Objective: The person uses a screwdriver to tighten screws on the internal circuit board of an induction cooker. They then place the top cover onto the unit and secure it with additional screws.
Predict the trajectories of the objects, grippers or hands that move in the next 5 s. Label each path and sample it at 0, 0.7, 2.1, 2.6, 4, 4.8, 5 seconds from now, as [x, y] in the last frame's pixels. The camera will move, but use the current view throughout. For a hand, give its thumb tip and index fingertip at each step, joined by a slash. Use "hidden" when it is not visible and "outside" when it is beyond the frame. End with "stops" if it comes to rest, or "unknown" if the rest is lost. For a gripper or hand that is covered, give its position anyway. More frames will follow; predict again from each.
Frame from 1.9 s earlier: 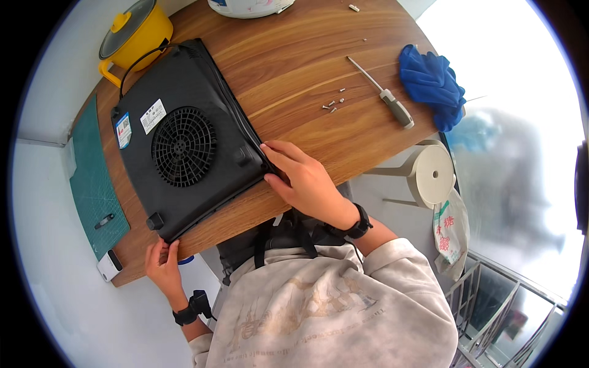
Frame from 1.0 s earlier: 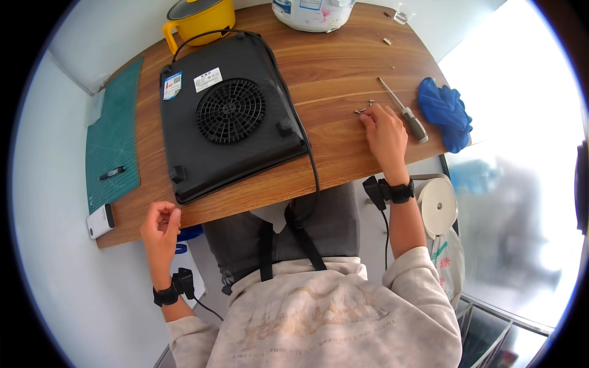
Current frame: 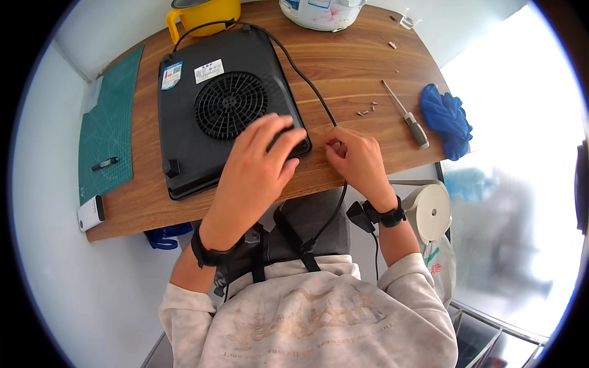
black induction cooker: [231, 109] [220, 123] [220, 137] [217, 134] [224, 114] stops
gray-handled screwdriver: [408, 117] [408, 117] [408, 117] [408, 117] [408, 117] [397, 156] [378, 159]
small metal screw: [327, 144] [313, 168] [288, 189] [289, 190] hidden [296, 155] hidden
left hand: [291, 162]/[301, 134] [269, 184]/[282, 149] [274, 207]/[281, 172] [275, 207]/[282, 171] [289, 168]/[291, 151] [288, 169]/[289, 148] [288, 168]/[294, 146]
right hand: [329, 148]/[330, 142] [320, 166]/[320, 162] [303, 208]/[289, 191] [296, 196]/[291, 189] [421, 128]/[428, 119] [409, 173]/[411, 150] [394, 177]/[392, 152]

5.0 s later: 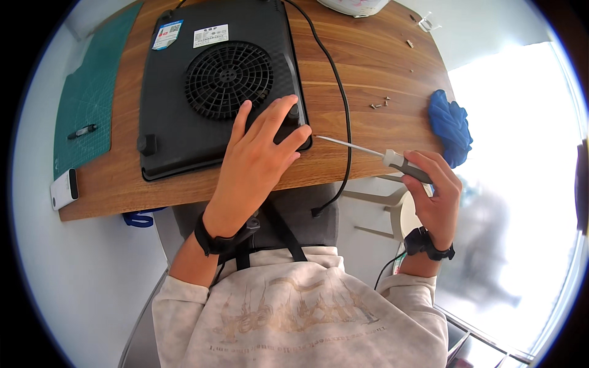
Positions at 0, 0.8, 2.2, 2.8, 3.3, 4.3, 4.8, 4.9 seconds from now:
gray-handled screwdriver: [390, 158] [378, 157] [336, 140] [321, 127] [370, 113] [342, 149] [359, 138] [374, 135]
left hand: [292, 153]/[304, 131] [294, 153]/[306, 130] [291, 151]/[303, 117] [293, 154]/[304, 117] [297, 153]/[310, 132] stops
right hand: [403, 178]/[407, 154] [393, 172]/[400, 158] [325, 156]/[386, 126] [359, 129]/[345, 94] [397, 109]/[417, 75] [363, 185]/[388, 141] [366, 139]/[400, 123] [396, 141]/[414, 123]

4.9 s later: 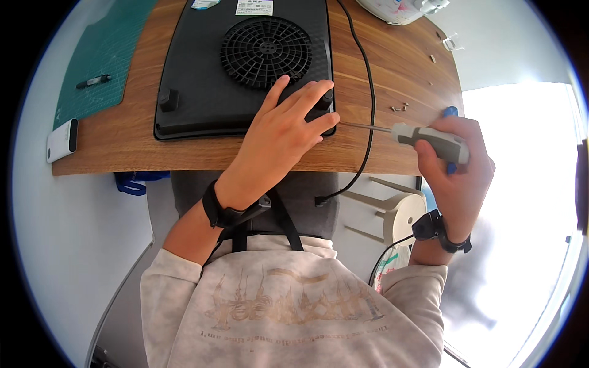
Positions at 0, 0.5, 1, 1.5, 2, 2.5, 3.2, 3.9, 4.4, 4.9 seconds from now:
gray-handled screwdriver: [399, 132] [393, 153] [389, 151] [384, 143] [360, 141] [384, 135] [368, 185] [378, 171] [384, 162] [392, 153]
small metal screw: hidden hidden hidden hidden hidden hidden [330, 128] [335, 126] [344, 125] [340, 121]
left hand: [318, 137]/[334, 119] [315, 137]/[337, 116] [314, 137]/[333, 116] [314, 137]/[331, 116] [311, 138]/[329, 117] [312, 136]/[330, 116] [303, 115]/[330, 101] [331, 98]/[324, 100] [331, 96]/[325, 97] [333, 113]/[330, 107]
right hand: [417, 141]/[436, 128] [415, 181]/[420, 167] [412, 177]/[413, 167] [421, 172]/[423, 148] [361, 180]/[387, 148] [388, 133]/[424, 138] [368, 195]/[380, 190] [379, 184]/[390, 175] [387, 176]/[396, 171] [398, 169]/[404, 159]

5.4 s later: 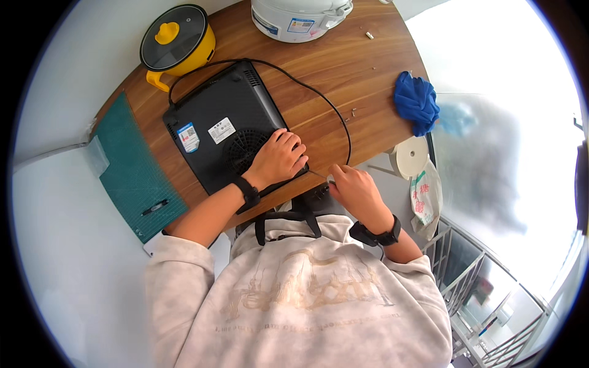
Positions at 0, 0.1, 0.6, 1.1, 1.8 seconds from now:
left hand: [305, 158]/[300, 151] [306, 158]/[301, 149] [270, 160]/[288, 142] [271, 167]/[289, 144] [279, 156]/[294, 143]

